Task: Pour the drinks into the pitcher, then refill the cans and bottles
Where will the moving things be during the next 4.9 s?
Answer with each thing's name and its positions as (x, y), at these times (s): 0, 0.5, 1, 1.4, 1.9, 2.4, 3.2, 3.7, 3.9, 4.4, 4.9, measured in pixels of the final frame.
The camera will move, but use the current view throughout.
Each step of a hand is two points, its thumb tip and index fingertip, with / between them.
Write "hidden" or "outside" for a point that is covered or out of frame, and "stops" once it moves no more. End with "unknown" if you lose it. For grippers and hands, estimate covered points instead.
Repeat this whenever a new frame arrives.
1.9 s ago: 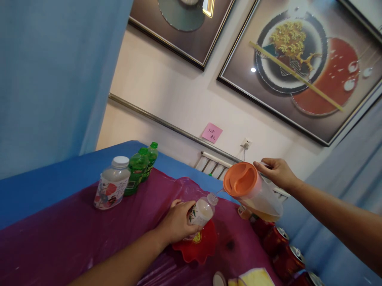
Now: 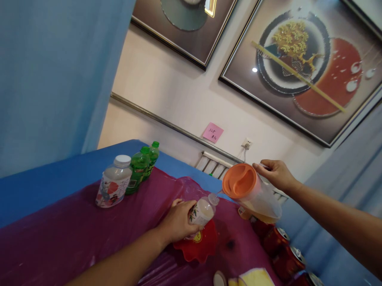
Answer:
clear pitcher with orange lid: (252, 193) (253, 193) (252, 194) (252, 194) (252, 194) (251, 194) (248, 197) (245, 210) (249, 217) (261, 213) (261, 213)
clear bottle with white and black label: (202, 213) (202, 213) (202, 213) (202, 214) (202, 214) (202, 214) (202, 214) (199, 210) (198, 208) (197, 203) (198, 208)
left hand: (201, 230)/(200, 209) (201, 230)/(201, 209) (201, 231)/(201, 209) (201, 231)/(200, 209) (201, 231)/(200, 209) (201, 232)/(200, 209) (201, 231)/(201, 209) (198, 220)/(197, 199) (200, 216)/(198, 199) (200, 211)/(195, 196) (199, 218)/(197, 198)
right hand: (252, 165)/(270, 174) (252, 165)/(270, 174) (252, 165)/(269, 174) (252, 166)/(270, 174) (252, 166)/(269, 174) (252, 166)/(269, 174) (249, 170)/(265, 178) (262, 189)/(263, 202) (266, 205)/(261, 214) (276, 234)/(275, 228) (217, 285)/(209, 262)

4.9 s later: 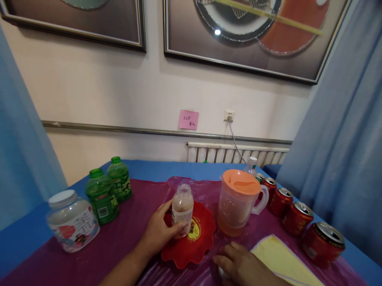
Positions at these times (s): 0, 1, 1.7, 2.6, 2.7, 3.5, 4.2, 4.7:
clear bottle with white and black label: (182, 211) (187, 221) (188, 222) (187, 222) (187, 221) (187, 221) (188, 223) (180, 213)
white bottle cap: (223, 271) (202, 207) (202, 210) (200, 209) (199, 207) (199, 207) (200, 209) (176, 182)
left hand: (183, 223)/(179, 201) (190, 238)/(192, 210) (190, 238)/(192, 212) (190, 237)/(192, 211) (188, 236)/(192, 210) (190, 236)/(192, 210) (190, 239)/(194, 211) (182, 220)/(177, 201)
right hand: (221, 281)/(207, 262) (198, 215)/(201, 198) (198, 220)/(204, 199) (200, 222)/(207, 197) (204, 220)/(207, 196) (201, 217)/(204, 204) (203, 219)/(204, 200) (201, 216)/(203, 194)

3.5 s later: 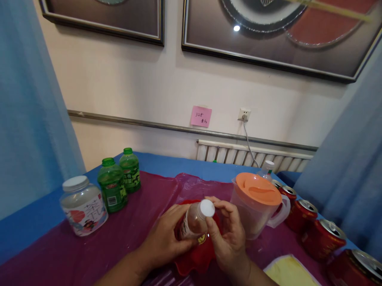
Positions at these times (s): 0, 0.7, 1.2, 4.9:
clear bottle with white and black label: (193, 221) (194, 223) (185, 212) (281, 180)
white bottle cap: (207, 208) (209, 211) (185, 179) (280, 174)
left hand: (195, 239)/(199, 211) (195, 242)/(201, 212) (189, 220)/(184, 198) (77, 221)/(33, 214)
right hand: (209, 220)/(214, 206) (211, 223)/(214, 202) (210, 219)/(212, 195) unknown

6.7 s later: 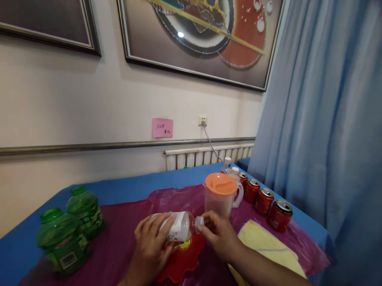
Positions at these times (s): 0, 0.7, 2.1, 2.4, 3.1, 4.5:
clear pitcher with orange lid: (219, 196) (219, 196) (219, 196) (215, 204) (202, 204) (163, 216)
white bottle cap: (199, 224) (201, 227) (216, 272) (216, 272) (216, 272) hidden
left hand: (170, 235)/(175, 218) (174, 242)/(178, 219) (174, 233)/(166, 215) (175, 234)/(167, 215) (177, 239)/(170, 220) (178, 246)/(173, 224)
right hand: (196, 227)/(198, 226) (201, 241)/(198, 213) (243, 210)/(247, 202) (237, 188)/(237, 193) (226, 167)/(235, 178) (197, 170)/(217, 169)

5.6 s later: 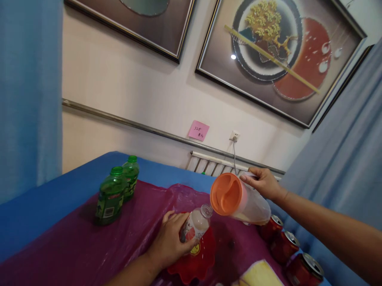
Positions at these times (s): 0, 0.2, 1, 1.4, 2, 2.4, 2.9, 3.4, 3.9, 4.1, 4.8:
right hand: (239, 177)/(256, 183) (240, 177)/(256, 182) (239, 176)/(256, 181) (239, 175)/(256, 181) (240, 174)/(257, 179) (242, 173)/(261, 179) stops

